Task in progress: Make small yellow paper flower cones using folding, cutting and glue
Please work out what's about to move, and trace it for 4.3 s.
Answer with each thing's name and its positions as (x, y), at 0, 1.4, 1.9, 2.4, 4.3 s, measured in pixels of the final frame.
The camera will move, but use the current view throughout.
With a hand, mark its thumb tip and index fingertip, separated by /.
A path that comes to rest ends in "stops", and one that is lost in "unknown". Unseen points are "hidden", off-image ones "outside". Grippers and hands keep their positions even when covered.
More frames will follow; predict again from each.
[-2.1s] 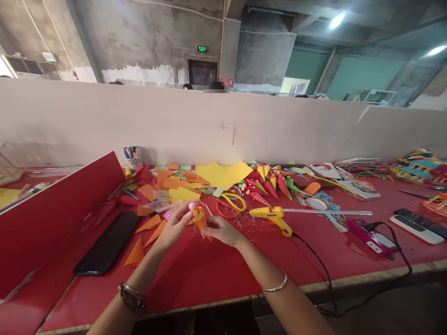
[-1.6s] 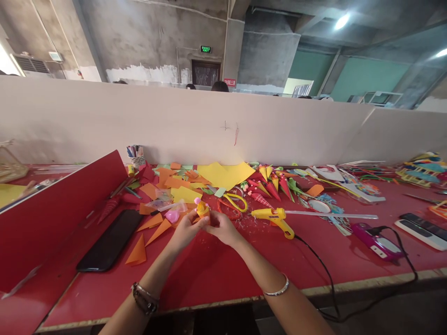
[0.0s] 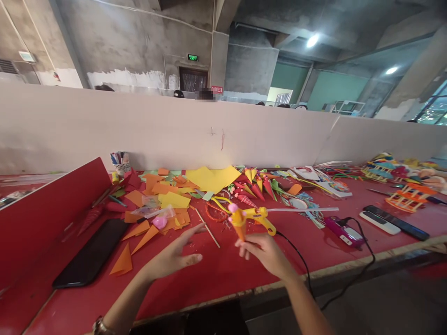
orange paper cone with yellow and pink top: (239, 223) (258, 185) stops
left hand: (200, 256)/(205, 226) (153, 266)/(156, 262) (142, 266)/(148, 258) (143, 247)/(147, 237) (144, 241)/(147, 233)
right hand: (243, 244)/(238, 252) (261, 193)/(268, 199) (282, 200)/(282, 203) (272, 274)/(271, 284) (216, 175)/(219, 173)

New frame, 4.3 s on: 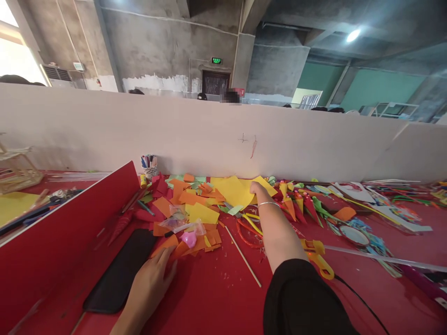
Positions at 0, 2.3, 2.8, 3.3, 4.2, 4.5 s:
yellow paper sheet: (235, 191) hidden hidden (225, 303) (243, 270) (236, 304)
right hand: (246, 186)/(249, 184) (264, 185)/(266, 184) unknown

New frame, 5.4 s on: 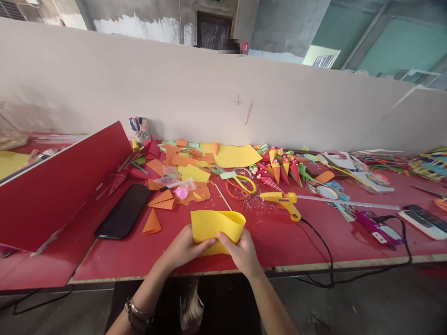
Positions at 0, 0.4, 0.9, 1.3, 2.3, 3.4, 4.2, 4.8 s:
yellow paper sheet: (217, 230) (219, 229) (223, 228) (222, 234) (224, 233) (218, 250) (223, 269) (225, 261)
left hand: (214, 239)/(216, 234) (216, 246)/(218, 251) (221, 243)/(220, 248) (222, 247)/(220, 249) (222, 243)/(223, 248) (213, 234)/(219, 232) (208, 245)/(212, 234) (181, 222)/(181, 228)
right hand: (219, 232)/(217, 227) (220, 227)/(221, 222) (223, 225)/(223, 221) (239, 223)/(230, 220) (238, 223)/(235, 233) (235, 226)/(232, 242) (215, 243)/(230, 254) (216, 241)/(228, 248)

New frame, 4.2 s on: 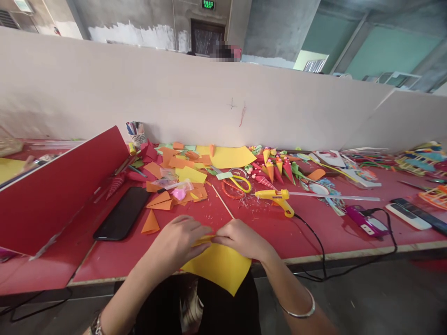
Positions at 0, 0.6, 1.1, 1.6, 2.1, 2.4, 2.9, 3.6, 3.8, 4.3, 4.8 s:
yellow paper sheet: (220, 263) (222, 256) (217, 254) (206, 251) (204, 243) (205, 256) (215, 242) (213, 251) (201, 239) (208, 238) (216, 217)
left hand: (205, 241)/(209, 231) (179, 221)/(179, 226) (200, 232)/(188, 247) (183, 231)/(167, 244) (188, 226)/(183, 235) (200, 225)/(196, 235) (177, 220)/(181, 217) (201, 228)/(197, 236) (186, 222)/(183, 229) (199, 223)/(199, 222) (169, 213)/(170, 215)
right hand: (212, 239)/(226, 249) (213, 238)/(225, 243) (204, 230)/(205, 233) (230, 215)/(231, 222) (212, 224)/(215, 228) (206, 227)/(213, 233) (228, 220)/(229, 227) (225, 223)/(225, 231) (241, 213)/(241, 220) (214, 223)/(216, 228) (245, 204)/(246, 214)

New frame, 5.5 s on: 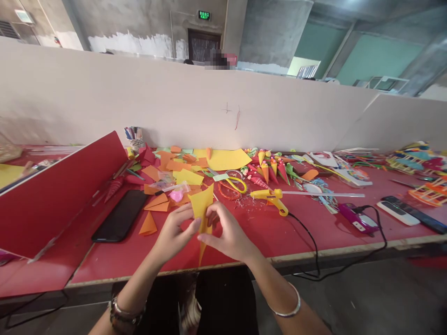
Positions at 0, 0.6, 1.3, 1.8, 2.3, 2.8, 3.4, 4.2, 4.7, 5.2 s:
yellow paper sheet: (202, 214) (200, 233) (206, 238) (207, 240) (206, 240) (213, 238) (239, 235) (228, 232) (220, 235) (219, 237)
yellow paper half sheet: hidden hidden hidden hidden hidden hidden (187, 240) (183, 222) (194, 179) (186, 198)
left hand: (202, 218)/(199, 229) (204, 225)/(198, 231) (168, 227)/(165, 230) (197, 221)/(202, 215) (196, 223)/(203, 211) (200, 232)/(203, 217) (200, 231)/(204, 215) (169, 237)/(181, 222) (188, 203)/(205, 189) (204, 250)/(214, 222)
right hand: (200, 237)/(207, 219) (196, 241)/(203, 228) (235, 213)/(237, 221) (234, 222)/(234, 214) (235, 228)/(231, 228) (237, 238)/(236, 224) (255, 244)/(249, 236) (250, 250)/(235, 234) (239, 251)/(225, 250) (239, 248)/(226, 250)

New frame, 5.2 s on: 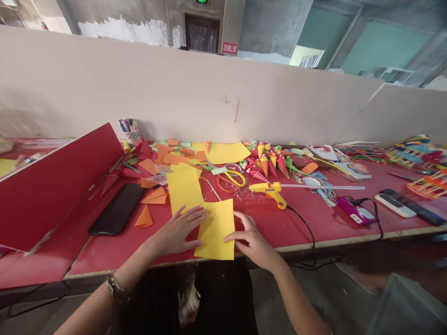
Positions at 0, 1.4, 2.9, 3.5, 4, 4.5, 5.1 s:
yellow paper sheet: (217, 229) (207, 225) (207, 225) (210, 222) (209, 223) (207, 225) (213, 230)
left hand: (201, 242)/(211, 215) (201, 242)/(204, 214) (192, 255)/(206, 223) (190, 254)/(205, 222) (189, 255)/(205, 222) (186, 257)/(205, 223) (204, 261)/(214, 235)
right hand: (236, 239)/(224, 241) (211, 219)/(214, 222) (211, 217)/(213, 221) (203, 270)/(195, 254) (234, 235)/(227, 225) (230, 230)/(223, 216) (225, 258)/(213, 238)

